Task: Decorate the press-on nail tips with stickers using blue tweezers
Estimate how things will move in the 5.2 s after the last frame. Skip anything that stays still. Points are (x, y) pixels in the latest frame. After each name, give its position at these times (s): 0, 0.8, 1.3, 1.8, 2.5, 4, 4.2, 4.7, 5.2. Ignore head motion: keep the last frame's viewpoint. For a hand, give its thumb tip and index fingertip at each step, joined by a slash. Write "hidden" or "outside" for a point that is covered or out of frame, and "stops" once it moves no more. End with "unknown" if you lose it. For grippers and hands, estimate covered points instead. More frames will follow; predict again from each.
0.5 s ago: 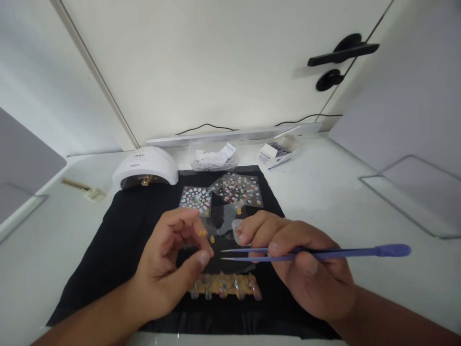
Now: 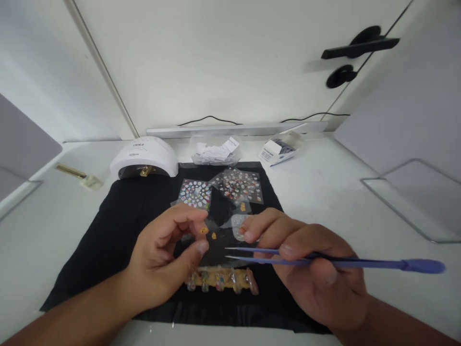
blue tweezers: (333, 261) (346, 286) (321, 293) (311, 305) (299, 213) (275, 260) (271, 261) (275, 263) (275, 263)
clear sheet with a few gold stickers: (222, 234) (216, 237) (208, 262) (206, 264) (194, 232) (188, 272) (187, 271) (187, 272) (191, 265)
left hand: (203, 243)/(211, 217) (201, 243)/(207, 222) (206, 247)/(215, 226) (207, 250)/(226, 228) (190, 221)/(194, 202) (205, 245)/(210, 226) (205, 246)/(210, 226) (206, 243)/(207, 224) (205, 240)/(203, 212)
right hand: (327, 270)/(284, 261) (326, 293)/(278, 275) (300, 312)/(251, 300) (291, 331)/(238, 312) (315, 201)/(285, 213) (282, 270)/(243, 270) (279, 275)/(237, 271) (277, 275)/(239, 272) (275, 268)/(238, 266)

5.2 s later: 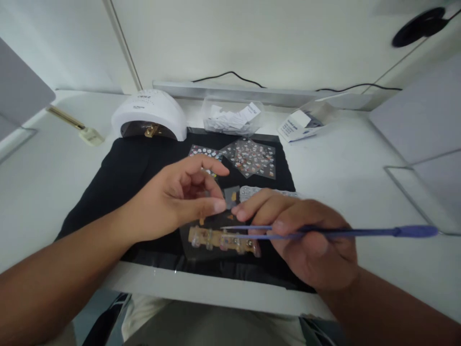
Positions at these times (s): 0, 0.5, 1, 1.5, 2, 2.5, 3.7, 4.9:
blue tweezers: (329, 233) (345, 207) (355, 215) (390, 243) (368, 238) (350, 237) (349, 236) (351, 215)
clear sheet with a few gold stickers: (211, 225) (236, 202) (243, 196) (252, 195) (248, 201) (246, 207) (247, 208) (241, 193)
left hand: (224, 203)/(224, 175) (222, 207)/(226, 153) (218, 205)/(232, 181) (223, 212)/(246, 184) (224, 210)/(242, 202) (231, 212)/(242, 211) (232, 213)/(242, 214) (229, 212)/(243, 199)
right hand: (322, 238)/(274, 231) (351, 193)/(308, 200) (361, 211)/(310, 210) (385, 251)/(325, 228) (354, 240)/(317, 224) (354, 252)/(309, 232) (359, 253)/(307, 233) (337, 216)/(306, 214)

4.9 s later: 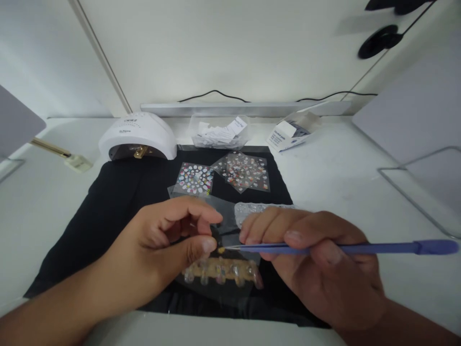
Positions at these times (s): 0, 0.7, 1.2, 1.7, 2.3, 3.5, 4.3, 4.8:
blue tweezers: (341, 249) (329, 254) (297, 241) (289, 238) (288, 237) (296, 235) (317, 227) (323, 223)
clear sheet with a few gold stickers: (221, 223) (193, 218) (196, 206) stops
left hand: (215, 242)/(226, 228) (203, 236)/(213, 215) (234, 283)/(230, 270) (234, 274)/(233, 273) (234, 277)/(234, 274) (234, 279)/(236, 272) (244, 295)/(246, 266) (248, 283)/(257, 270)
right hand: (327, 248)/(292, 250) (313, 258)/(291, 269) (290, 253)/(272, 262) (282, 249)/(267, 258) (279, 248)/(266, 259) (278, 245)/(267, 259) (301, 224)/(293, 242) (307, 214)/(297, 235)

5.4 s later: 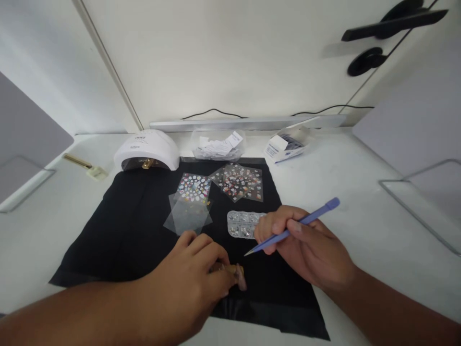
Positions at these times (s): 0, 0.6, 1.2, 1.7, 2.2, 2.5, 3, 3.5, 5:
blue tweezers: (292, 229) (303, 221) (305, 218) (307, 215) (321, 223) (240, 184) (229, 181) (219, 194) (264, 292)
clear sheet with a few gold stickers: (189, 213) (189, 213) (192, 210) (190, 213) (191, 211) (190, 211) (196, 212) (194, 215) (209, 256)
white and multicolored sticker sheet: (194, 187) (194, 187) (196, 190) (190, 192) (190, 193) (191, 193) (196, 192) (195, 195) (185, 196)
left hand: (219, 281)/(242, 283) (186, 202)/(189, 188) (189, 194)/(186, 176) (183, 220)/(175, 203) (183, 218)/(182, 207) (185, 219)/(180, 198) (186, 222)/(187, 194) (188, 220)/(191, 193) (195, 264)/(205, 238)
right hand: (288, 220)/(279, 233) (303, 207)/(291, 223) (304, 207)/(288, 221) (302, 205)/(286, 219) (312, 211)/(293, 224) (227, 176)/(218, 186) (210, 175)/(204, 172) (211, 182)/(202, 180) (284, 317)/(234, 290)

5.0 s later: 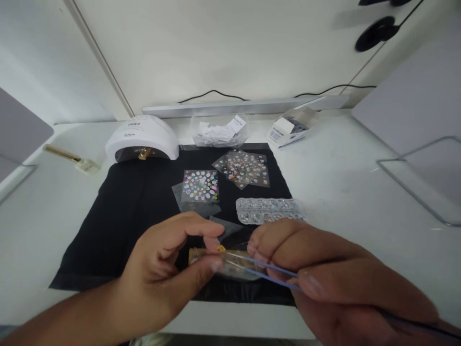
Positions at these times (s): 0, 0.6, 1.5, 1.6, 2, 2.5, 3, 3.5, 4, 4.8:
blue tweezers: (339, 298) (311, 280) (312, 281) (313, 282) (316, 284) (326, 287) (331, 282) (316, 279) (308, 271) (299, 275)
clear sheet with a few gold stickers: (234, 250) (230, 251) (231, 256) (232, 257) (231, 261) (227, 251) (237, 255) (234, 246) (234, 245) (235, 251)
left hand: (218, 258)/(232, 232) (217, 253)/(225, 247) (217, 260)/(227, 257) (218, 261)/(227, 258) (219, 263)/(229, 258) (214, 254)/(228, 238) (219, 263)/(230, 231) (213, 257)/(227, 245) (215, 259)/(226, 255) (218, 270)/(236, 246)

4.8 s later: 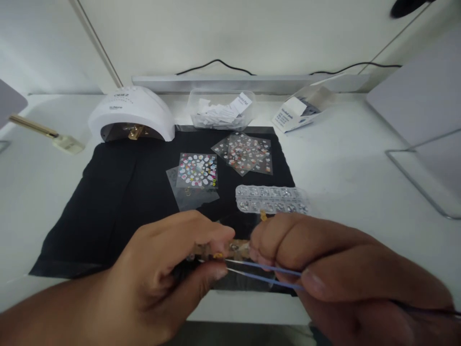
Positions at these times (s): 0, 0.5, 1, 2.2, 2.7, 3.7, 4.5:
clear sheet with a few gold stickers: (241, 247) (234, 240) (238, 245) (234, 250) stops
left hand: (218, 264)/(242, 240) (220, 264)/(242, 249) (210, 269)/(239, 254) (220, 281)/(226, 274) (222, 285)/(232, 280) (208, 283)/(221, 284) (212, 281)/(223, 285)

